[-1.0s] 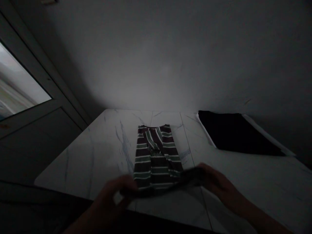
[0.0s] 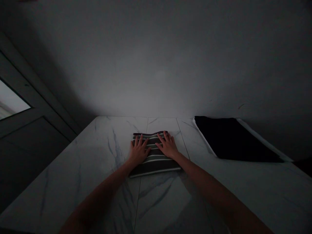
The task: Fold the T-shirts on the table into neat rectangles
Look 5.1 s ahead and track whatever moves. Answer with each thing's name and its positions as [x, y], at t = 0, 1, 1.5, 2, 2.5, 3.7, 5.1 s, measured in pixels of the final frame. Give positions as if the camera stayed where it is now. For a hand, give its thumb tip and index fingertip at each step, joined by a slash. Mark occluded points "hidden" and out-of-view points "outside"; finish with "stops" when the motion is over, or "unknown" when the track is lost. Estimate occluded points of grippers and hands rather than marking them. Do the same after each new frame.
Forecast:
striped T-shirt: [154, 155] [177, 128] [238, 134] [234, 136] stops
left hand: [150, 147]/[149, 138] [167, 127]/[166, 122] [226, 141]/[217, 128] [217, 130]/[210, 121] [217, 126]/[215, 116] unknown
right hand: [156, 143]/[158, 134] [181, 125]/[182, 117] [249, 134]/[245, 126] [246, 139]/[239, 132] [236, 126]/[236, 120] [204, 163]/[199, 152] [179, 177]/[175, 159]

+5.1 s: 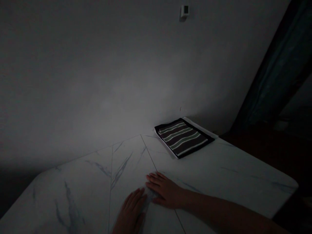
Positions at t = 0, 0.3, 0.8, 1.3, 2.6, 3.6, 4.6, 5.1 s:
striped T-shirt: [182, 138] [182, 138] [182, 138] [182, 137] outside outside outside outside
dark navy T-shirt: [196, 147] [196, 147] [196, 147] [192, 128] [160, 210] [132, 210] outside outside
white printed T-shirt: [201, 127] [201, 127] [201, 127] [198, 126] outside [151, 216] stops
left hand: [141, 212]/[147, 196] [139, 210]/[147, 196] [169, 146]/[165, 145] unknown
right hand: [153, 204]/[145, 184] [152, 197]/[146, 187] [195, 126]/[201, 124] [198, 135]/[200, 134] [143, 188]/[143, 187] outside [114, 185]/[118, 183] outside

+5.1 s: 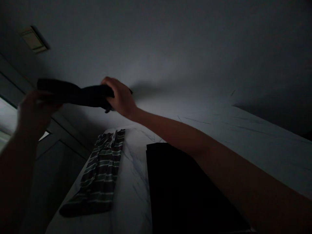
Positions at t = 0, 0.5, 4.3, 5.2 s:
dark navy T-shirt: [80, 94] [97, 187] hidden hidden
white printed T-shirt: [211, 163] [211, 163] [189, 185] [153, 129]
left hand: [62, 103]/[55, 96] [75, 203]/[73, 205] [105, 198]/[111, 188] unknown
right hand: [108, 94]/[101, 87] [141, 227]/[131, 227] [163, 177]/[157, 170] [172, 89]/[174, 86]

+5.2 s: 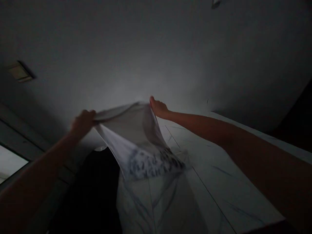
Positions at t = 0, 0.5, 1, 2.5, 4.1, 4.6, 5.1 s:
white printed T-shirt: [139, 143] [60, 155] [93, 207] [91, 212] hidden [169, 179] [181, 188]
right hand: [152, 105]/[154, 102] [93, 157]/[91, 153] [151, 219]/[139, 210] [188, 157]/[183, 152] [177, 164]/[173, 162] [181, 150]/[174, 149] [179, 212]/[175, 211]

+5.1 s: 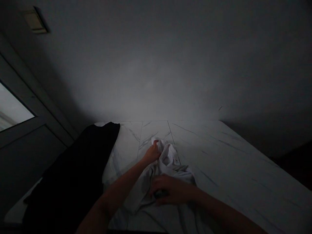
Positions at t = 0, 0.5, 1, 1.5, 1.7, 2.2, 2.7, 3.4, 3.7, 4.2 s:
white printed T-shirt: [163, 179] [160, 183] [167, 182] [160, 165] [153, 136] [153, 141] [148, 148] [153, 144] [153, 146] [152, 147]
left hand: [161, 153]/[161, 144] [135, 140]/[137, 138] [157, 155]/[162, 153] [139, 115]/[140, 115] [127, 48]/[128, 57] [130, 158]/[139, 154] [169, 157]/[167, 151] [161, 158]/[163, 163] [164, 161]/[165, 163] [159, 155]/[156, 152]
right hand: [155, 198]/[152, 196] [167, 165]/[168, 163] [180, 157]/[179, 158] [178, 150]/[181, 152] [193, 79]/[195, 88] [196, 157]/[195, 155] [168, 157]/[168, 155] [175, 160]/[173, 161] [178, 164]/[175, 167] [179, 156]/[177, 155]

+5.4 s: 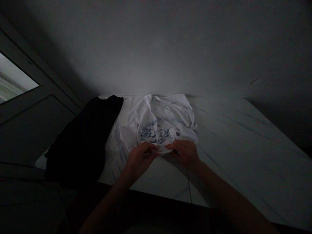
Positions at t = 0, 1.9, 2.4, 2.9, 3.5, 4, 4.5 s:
white printed T-shirt: [156, 127] [160, 24] [161, 29] [158, 121] [158, 136] [160, 133] [161, 135]
left hand: [159, 153]/[157, 150] outside unknown
right hand: [167, 149]/[164, 149] outside unknown

